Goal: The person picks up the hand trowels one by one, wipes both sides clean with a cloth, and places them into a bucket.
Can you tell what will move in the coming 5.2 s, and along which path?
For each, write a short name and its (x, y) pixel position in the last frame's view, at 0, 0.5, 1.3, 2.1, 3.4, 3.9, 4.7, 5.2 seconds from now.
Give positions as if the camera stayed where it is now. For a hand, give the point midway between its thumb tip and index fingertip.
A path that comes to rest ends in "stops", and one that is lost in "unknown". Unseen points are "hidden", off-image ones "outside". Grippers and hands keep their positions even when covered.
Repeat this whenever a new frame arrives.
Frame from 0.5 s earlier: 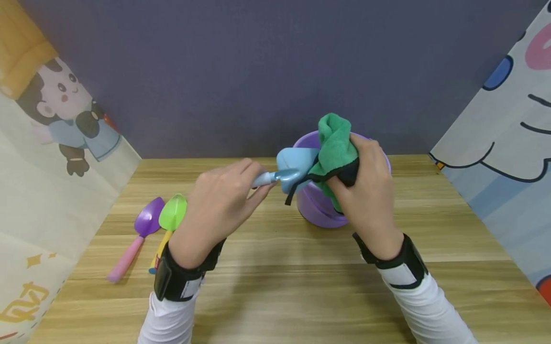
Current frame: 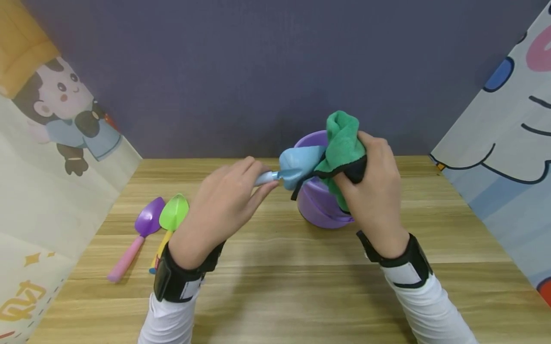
light blue trowel: (282, 174) (274, 161) (274, 165) (276, 176) (281, 171) (280, 171) (281, 162) (293, 139)
green cloth with black trim: (343, 154) (353, 150) (352, 162) (290, 181) (310, 168) (320, 164) (341, 155) (384, 142)
left hand: (273, 181) (265, 173) (261, 172) (258, 178) (261, 175) (261, 173) (268, 172) (280, 147)
right hand: (350, 150) (359, 143) (356, 157) (300, 182) (318, 169) (328, 164) (350, 150) (390, 134)

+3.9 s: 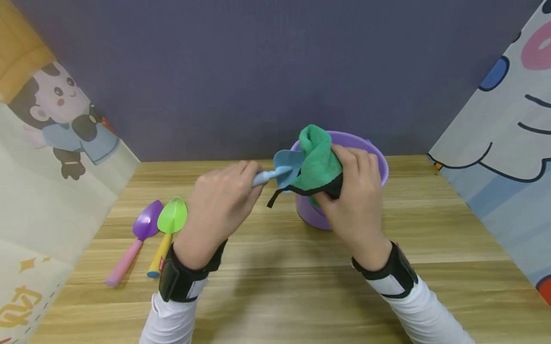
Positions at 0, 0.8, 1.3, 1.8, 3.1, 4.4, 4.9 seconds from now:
light blue trowel: (277, 172) (278, 164) (290, 141) hidden hidden hidden hidden
green cloth with black trim: (318, 165) (338, 155) (380, 143) (370, 147) (349, 152) (338, 158) (330, 161)
left hand: (258, 174) (266, 173) (277, 148) (310, 161) (324, 172) (169, 240) (167, 241)
right hand: (325, 164) (347, 151) (386, 135) (376, 140) (356, 147) (344, 154) (336, 159)

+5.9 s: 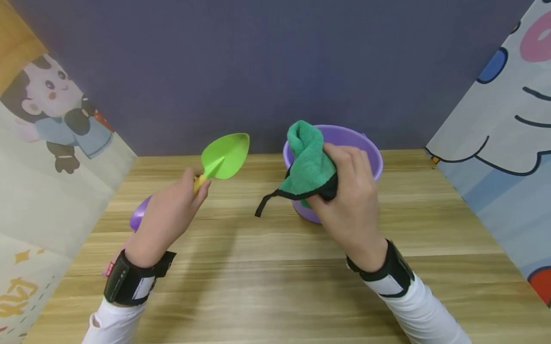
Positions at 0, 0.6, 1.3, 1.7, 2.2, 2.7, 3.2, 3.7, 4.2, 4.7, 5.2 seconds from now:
green trowel with yellow handle: (204, 178) (264, 159) (249, 160) (245, 162) (246, 163) (243, 164) (239, 166) (237, 166) (234, 167) stops
green cloth with black trim: (309, 165) (295, 173) (275, 180) (276, 179) (278, 178) (281, 175) (287, 172) (291, 168) (297, 164) (305, 159) (311, 155)
left hand: (204, 182) (265, 171) (253, 182) (252, 183) (253, 184) (253, 184) (251, 187) (248, 185) stops
right hand: (317, 163) (302, 171) (281, 179) (283, 178) (284, 177) (289, 172) (294, 169) (299, 165) (306, 160) (311, 155) (317, 153)

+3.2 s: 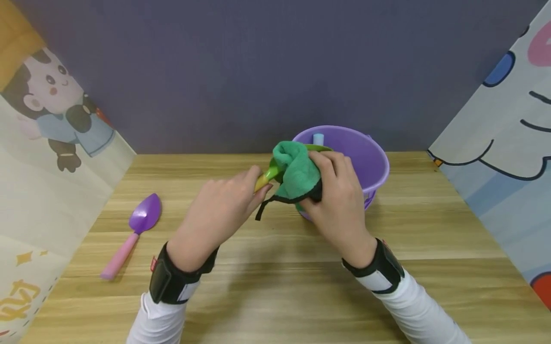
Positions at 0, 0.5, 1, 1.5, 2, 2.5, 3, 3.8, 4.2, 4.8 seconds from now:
green trowel with yellow handle: (271, 174) (269, 174) (267, 174) (264, 174) (265, 175) (265, 175) (262, 177) (259, 175) (269, 179) (271, 186)
green cloth with black trim: (299, 175) (303, 171) (309, 166) (317, 161) (324, 158) (327, 157) (326, 158) (320, 171) (293, 188) (287, 187)
right hand: (306, 171) (311, 168) (318, 163) (324, 158) (330, 156) (333, 153) (333, 154) (329, 168) (302, 185) (296, 185)

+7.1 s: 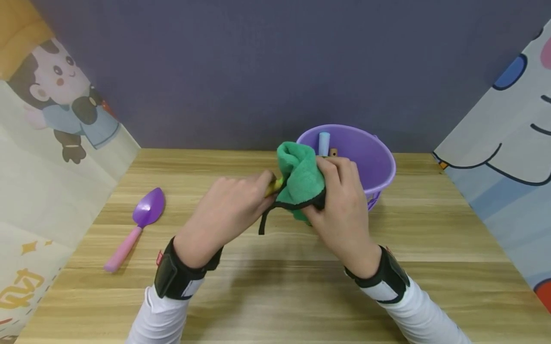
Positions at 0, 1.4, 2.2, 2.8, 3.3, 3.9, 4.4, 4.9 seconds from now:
green cloth with black trim: (301, 179) (302, 179) (301, 179) (301, 179) (303, 178) (309, 174) (315, 171) (322, 168)
right hand: (310, 178) (308, 175) (307, 177) (308, 176) (312, 173) (317, 169) (323, 166) (329, 161)

